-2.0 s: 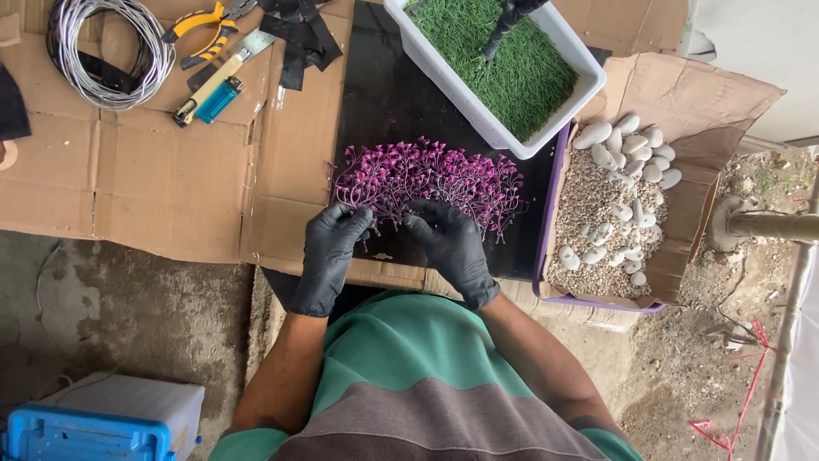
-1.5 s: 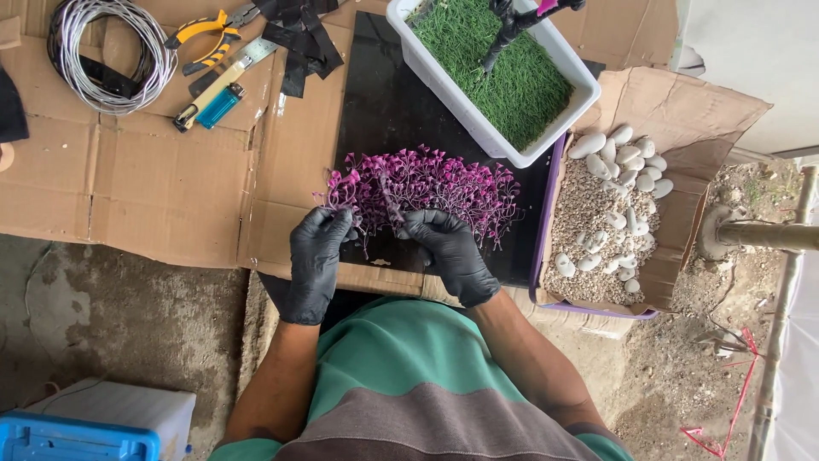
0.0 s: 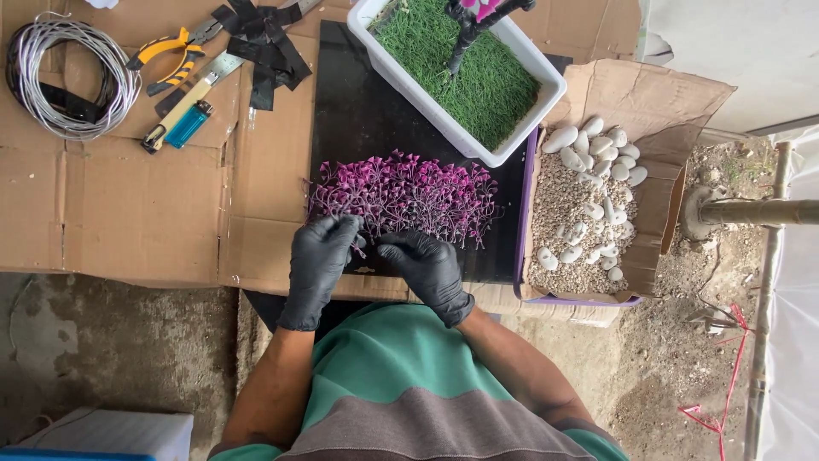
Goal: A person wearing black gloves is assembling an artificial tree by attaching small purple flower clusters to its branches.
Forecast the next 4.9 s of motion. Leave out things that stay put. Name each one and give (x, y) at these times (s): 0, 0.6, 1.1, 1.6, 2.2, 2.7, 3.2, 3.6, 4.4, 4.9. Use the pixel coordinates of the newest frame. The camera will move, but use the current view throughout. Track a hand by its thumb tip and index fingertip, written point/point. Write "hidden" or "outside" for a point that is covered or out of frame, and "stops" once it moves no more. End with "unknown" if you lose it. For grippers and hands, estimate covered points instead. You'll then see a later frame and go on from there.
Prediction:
purple flower sprig: hidden hidden hidden hidden hidden (473, 212) (473, 218) (493, 223) (424, 214) (422, 200)
left hand: (364, 217)/(364, 226) (339, 212)/(332, 206) (345, 215)/(325, 199) (346, 214)/(315, 184) (425, 239)/(426, 219) (472, 264)/(484, 229) (461, 259)/(466, 225) (456, 249)/(461, 218) (464, 253)/(458, 248) (435, 233)/(439, 231)
right hand: (379, 248)/(383, 237) (404, 234)/(409, 225) (372, 227)/(388, 236) (393, 242)/(398, 237) (480, 248)/(494, 239) (481, 254)/(488, 257) (497, 255)/(497, 250) (528, 251)/(526, 251) (461, 260)/(472, 249) (445, 272)/(469, 244)

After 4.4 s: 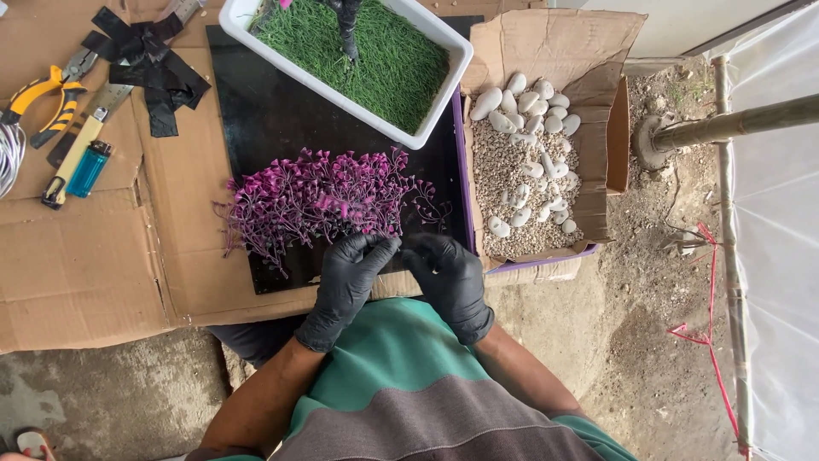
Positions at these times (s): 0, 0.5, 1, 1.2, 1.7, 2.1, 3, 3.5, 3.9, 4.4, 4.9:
purple flower sprig: (354, 214) (346, 201) (431, 189) (443, 178) (555, 4) outside outside outside outside outside outside
left hand: (404, 244)/(398, 239) (368, 232)/(372, 228) (395, 233)/(393, 228) (405, 224)/(400, 217) (358, 65)/(351, 28) outside outside outside outside outside (342, 10)/outside
right hand: (404, 251)/(412, 238) (392, 267)/(411, 232) (399, 235)/(407, 227) (406, 220)/(412, 215) (435, 64)/(442, 88) outside outside outside outside outside (415, 36)/(426, 15)

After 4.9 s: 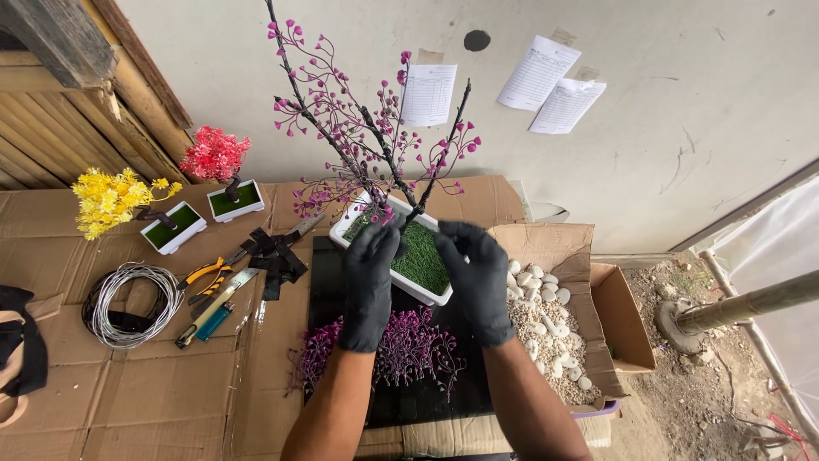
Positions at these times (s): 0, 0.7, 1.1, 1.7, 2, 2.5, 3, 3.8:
purple flower sprig: hidden hidden hidden hidden (432, 345) (454, 308) (478, 266) (404, 363)
left hand: (402, 227)/(395, 213) (340, 383)/(331, 376) (328, 363)/(287, 339) (368, 371)/(334, 339) (357, 364)/(321, 334) (445, 362)/(450, 351) (448, 330)/(449, 317) (404, 379)/(406, 382)
right hand: (435, 236)/(440, 228) (439, 403)/(441, 387) (438, 384)/(461, 345) (435, 381)/(434, 352) (444, 364)/(442, 353) (462, 337)/(465, 336) (470, 292)/(482, 291) (424, 377)/(422, 375)

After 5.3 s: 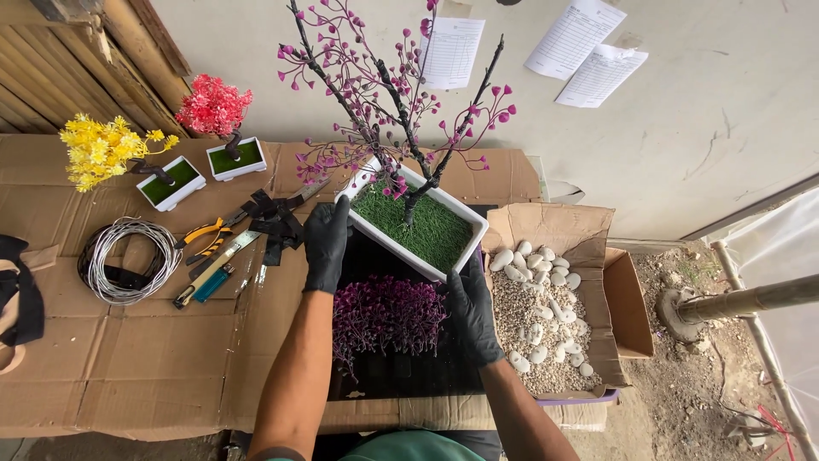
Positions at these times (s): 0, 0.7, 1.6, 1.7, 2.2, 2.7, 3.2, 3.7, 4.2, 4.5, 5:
purple flower sprig: hidden hidden hidden hidden hidden hidden (362, 341) (358, 366) (387, 330) (390, 332) (376, 356)
left hand: (345, 196)/(347, 209) (344, 206)/(342, 214) (326, 353)/(322, 352) (333, 356)/(330, 356) (359, 363)/(357, 362) (364, 343)/(357, 331) (335, 341)/(343, 332) (331, 332)/(334, 325) (380, 353)/(383, 340) (395, 355)/(394, 347) (391, 365)/(393, 365)
right hand: (447, 264)/(471, 243) (440, 253)/(455, 236) (345, 384)/(366, 377) (348, 375)/(365, 375) (387, 363)/(391, 381) (388, 362)/(393, 368) (380, 353)/(383, 354) (385, 382)/(389, 387) (393, 353)/(397, 357) (395, 358)/(398, 354) (389, 385)/(392, 389)

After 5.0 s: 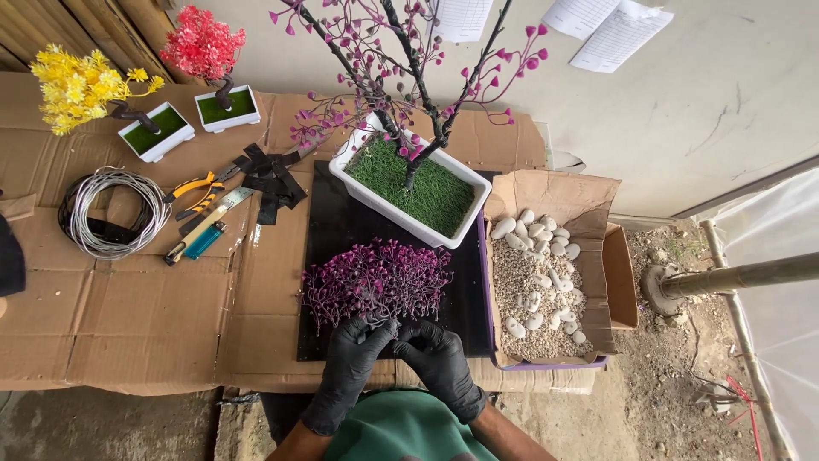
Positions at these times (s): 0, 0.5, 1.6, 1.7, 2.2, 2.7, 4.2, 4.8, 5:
purple flower sprig: (379, 315) (393, 332) (428, 303) (425, 301) (441, 292) (494, 238) (483, 168) (487, 138) (483, 134)
left hand: (394, 324)/(396, 325) (412, 343)/(409, 332) (441, 312)/(441, 311) (436, 310)/(436, 311) (449, 306)/(443, 292) (406, 192)/(397, 168) (421, 155)/(420, 156) (419, 177)/(420, 163) (413, 179)/(419, 169)
right hand: (392, 343)/(395, 346) (412, 358)/(416, 360) (439, 333)/(438, 327) (434, 332)/(433, 322) (435, 316)/(436, 314) (458, 268)/(458, 264) (435, 197)/(443, 196) (450, 144)/(451, 150) (449, 139)/(446, 147)

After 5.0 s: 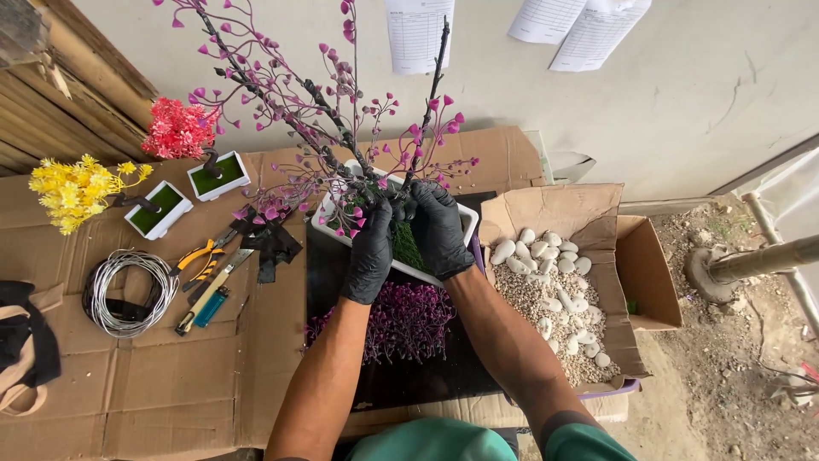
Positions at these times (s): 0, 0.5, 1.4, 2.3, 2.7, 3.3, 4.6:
left hand: (393, 218)/(398, 207) (391, 211)/(387, 199) (381, 207)/(370, 200) (388, 214)/(382, 207) (382, 217)/(380, 202) (388, 221)/(381, 209) (390, 229)/(383, 209)

